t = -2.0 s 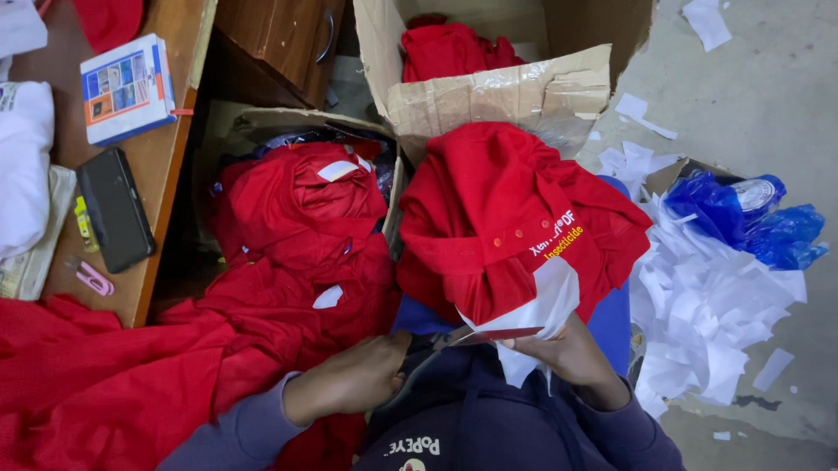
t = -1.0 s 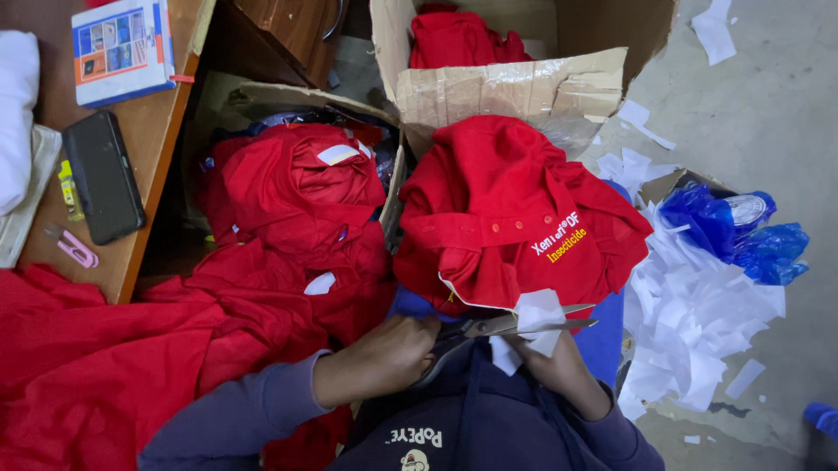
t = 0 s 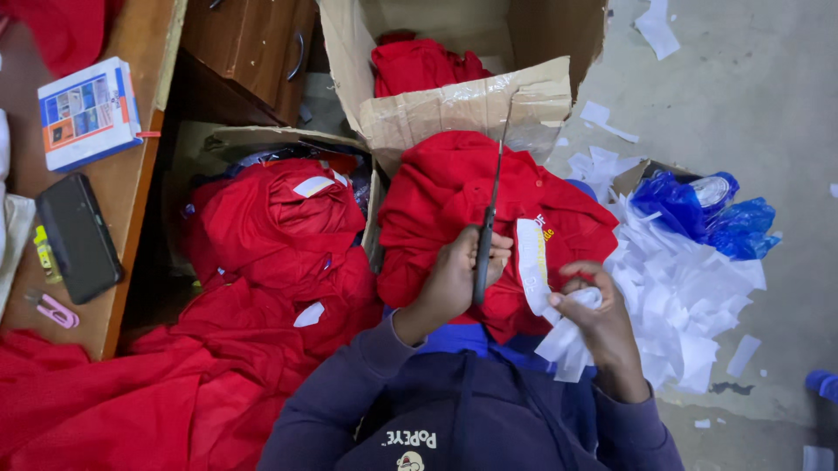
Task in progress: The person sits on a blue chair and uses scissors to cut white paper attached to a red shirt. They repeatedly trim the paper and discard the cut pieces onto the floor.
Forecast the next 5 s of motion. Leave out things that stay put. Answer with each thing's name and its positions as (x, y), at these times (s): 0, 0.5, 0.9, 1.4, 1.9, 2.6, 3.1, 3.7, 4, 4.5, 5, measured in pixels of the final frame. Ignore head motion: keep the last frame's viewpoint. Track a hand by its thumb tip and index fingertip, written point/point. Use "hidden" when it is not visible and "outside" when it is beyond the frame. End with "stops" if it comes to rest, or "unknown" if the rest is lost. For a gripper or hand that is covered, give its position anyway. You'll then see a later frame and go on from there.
black-handled scissors: (490, 216) (494, 220) (495, 223) (449, 349) (463, 327) (481, 259) (390, 207) (272, 206) (403, 211) (450, 226) (456, 218)
red polo shirt: (495, 230) (492, 224) (490, 228) (489, 224) (492, 224) (495, 226) (492, 239) (293, 239) stops
red polo shirt: hidden hidden hidden hidden hidden hidden hidden (493, 243) (506, 248) (516, 255) (523, 264)
white backing paper: (560, 321) (542, 289) (530, 284) (544, 321) (538, 327) (579, 324) hidden hidden hidden hidden hidden
left hand: (505, 262)/(505, 240) (503, 264)/(505, 246) (503, 271)/(500, 254) (424, 388)/(420, 377) (446, 372)/(445, 349) (479, 291)/(454, 251) (393, 242)/(386, 205) (273, 239)/(247, 225) (435, 256)/(422, 246) (474, 292)/(478, 284) (479, 289)/(493, 250)
right hand: (549, 299)/(569, 273) (505, 336)/(544, 271) (537, 324)/(527, 312) (538, 266)/(535, 274) (526, 285)/(522, 297) (570, 283)/(567, 279) (591, 257)/(600, 239) (521, 243)/(531, 233) (511, 332)/(539, 337) (511, 323)/(537, 333) (531, 352)/(529, 346)

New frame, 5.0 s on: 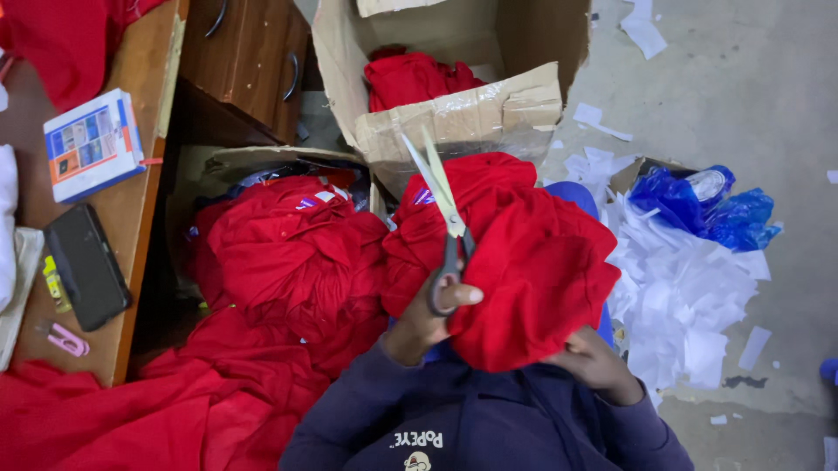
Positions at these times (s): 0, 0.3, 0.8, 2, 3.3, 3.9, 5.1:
black-handled scissors: (456, 226) (569, 319) (455, 241) (387, 232) (453, 344) (482, 329) (499, 297)
red polo shirt: (524, 268) (514, 261) (541, 238) (507, 223) (488, 232) (480, 228) (486, 224)
white backing paper: hidden (474, 316) (559, 300) (502, 257) (567, 248) (564, 262) (537, 277)
left hand: (482, 296)/(494, 256) (553, 405)/(560, 382) (510, 296)/(495, 263) (460, 268)/(442, 254) (434, 387)/(430, 376) (464, 372)/(456, 367) (492, 345)/(489, 326)
right hand: (538, 356)/(535, 350) (511, 315)/(537, 328) (548, 288)/(561, 301) (507, 300)/(503, 284) (571, 266)/(561, 252) (554, 290)/(540, 294) (523, 310)/(543, 330)

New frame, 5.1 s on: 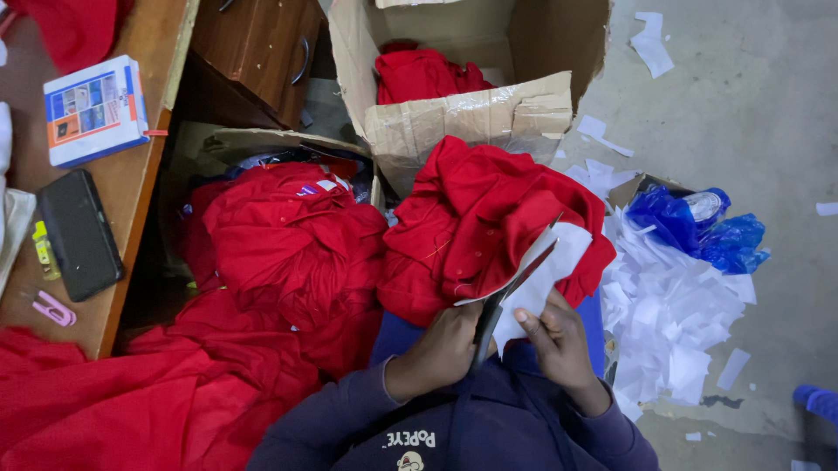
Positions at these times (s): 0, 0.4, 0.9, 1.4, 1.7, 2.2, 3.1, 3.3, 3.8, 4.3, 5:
black-handled scissors: (498, 298) (466, 307) (456, 323) (473, 336) (486, 330) (484, 329) (477, 332) (475, 334) (483, 335) (495, 325) (474, 313)
white backing paper: (537, 281) (545, 295) (570, 313) (565, 315) (560, 319) (550, 334) (617, 297) (596, 297) (582, 311) (567, 333) (504, 341)
left hand: (488, 345)/(486, 327) (411, 326)/(420, 319) (418, 336)/(422, 331) (436, 363)/(439, 349) (447, 364)/(446, 350) (446, 348)/(442, 339) (451, 357)/(444, 343) (448, 367)/(440, 356) (456, 373)/(452, 358) (463, 359)/(459, 348) (420, 333)/(437, 320)
right hand: (521, 313)/(539, 335) (583, 310)/(562, 269) (573, 308)/(557, 306) (557, 324)/(545, 316) (538, 335)/(524, 330) (542, 330)/(535, 324) (623, 301)/(622, 284) (599, 314)/(593, 288) (581, 342)/(578, 327) (550, 363)/(548, 351) (538, 336)/(534, 332)

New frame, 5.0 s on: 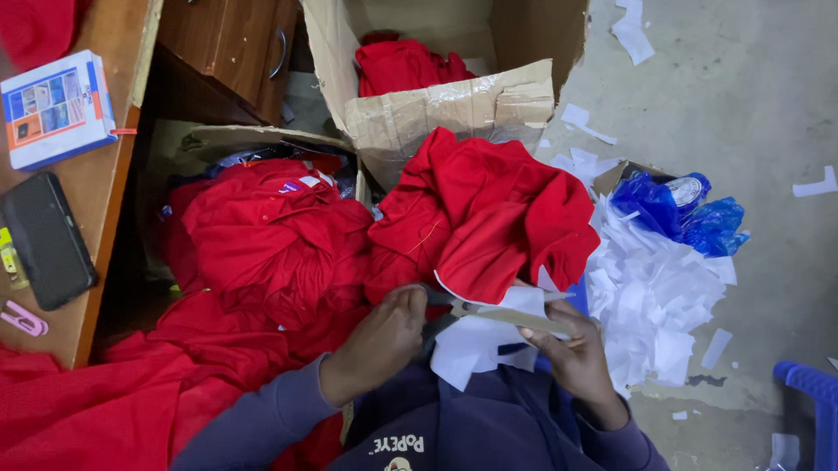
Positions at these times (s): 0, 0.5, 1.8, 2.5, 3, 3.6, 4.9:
black-handled scissors: (461, 307) (438, 328) (463, 216) (218, 218) (386, 198) (286, 208) (458, 216)
red polo shirt: (484, 216) (474, 218) (494, 234) (281, 190) (295, 204) (262, 234) (231, 218)
red polo shirt: hidden hidden hidden (478, 256) (492, 258) (482, 255) (503, 258)
white backing paper: (491, 334) (486, 330) (741, 303) hidden hidden hidden hidden
left hand: (407, 329)/(424, 316) (404, 365)/(401, 359) (463, 229)/(460, 224) (216, 275)/(171, 254) (393, 232)/(366, 215) (295, 238)/(252, 221) (456, 248)/(448, 229)
right hand: (524, 327)/(520, 324) (483, 340)/(504, 357) (736, 312)/(743, 318) (514, 281)/(518, 237) (642, 269)/(641, 265) (566, 245)/(573, 244) (605, 254)/(613, 243)

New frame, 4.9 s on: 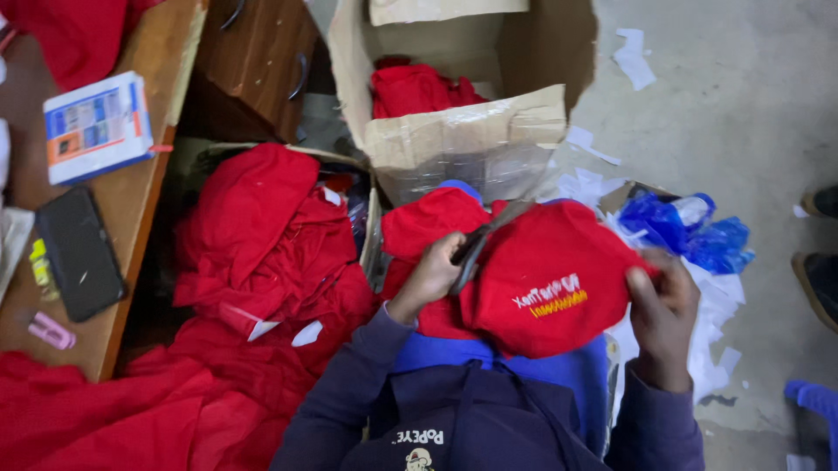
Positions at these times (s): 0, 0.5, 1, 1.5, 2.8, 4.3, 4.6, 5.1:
black-handled scissors: (482, 234) (563, 309) (522, 271) (509, 216) (483, 226) (490, 336) (497, 334) (514, 326)
red polo shirt: (530, 275) (521, 262) (528, 273) (499, 252) (515, 265) (496, 263) stops
white backing paper: hidden (519, 299) (566, 332) (548, 334) (551, 264) (583, 280) (581, 286) (582, 296)
left hand: (480, 265)/(471, 247) (573, 358)/(565, 325) (542, 318)/(532, 304) (527, 265)/(526, 238) (518, 297)/(521, 276) (468, 381)/(462, 366) (481, 370)/(469, 359) (496, 357)/(481, 350)
right hand: (632, 272)/(639, 261) (569, 310)/(538, 314) (604, 303)/(553, 289) (553, 358)/(521, 346) (513, 331)/(528, 301) (558, 307)/(548, 313) (552, 316)/(546, 316) (555, 324)/(560, 337)

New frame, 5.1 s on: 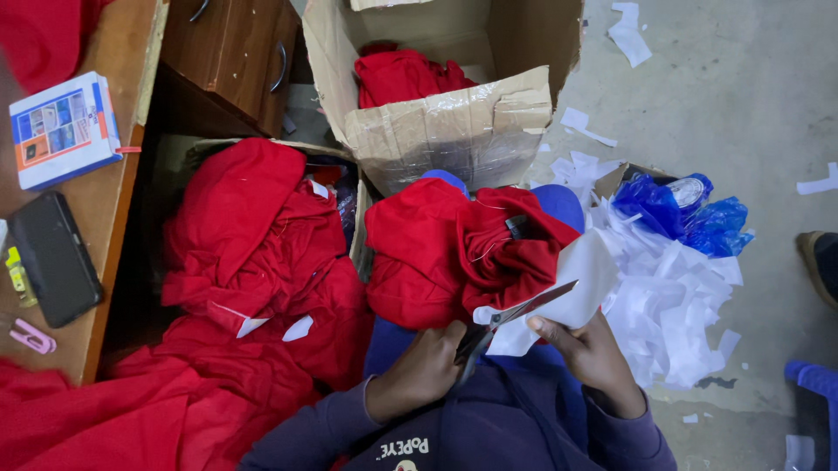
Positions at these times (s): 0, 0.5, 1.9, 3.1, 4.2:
black-handled scissors: (494, 322) (503, 320) (461, 333) (467, 341) (458, 352)
white backing paper: (560, 290) (568, 287) (544, 339) (543, 332) (533, 355)
left hand: (475, 354)/(461, 347) (480, 363)/(470, 351) (401, 329)/(403, 334) (422, 375)/(427, 368) (401, 355)/(409, 357)
right hand: (532, 320)/(539, 332) (560, 297)/(558, 282) (565, 317)/(534, 301) (530, 332)/(520, 323) (528, 317)/(513, 299)

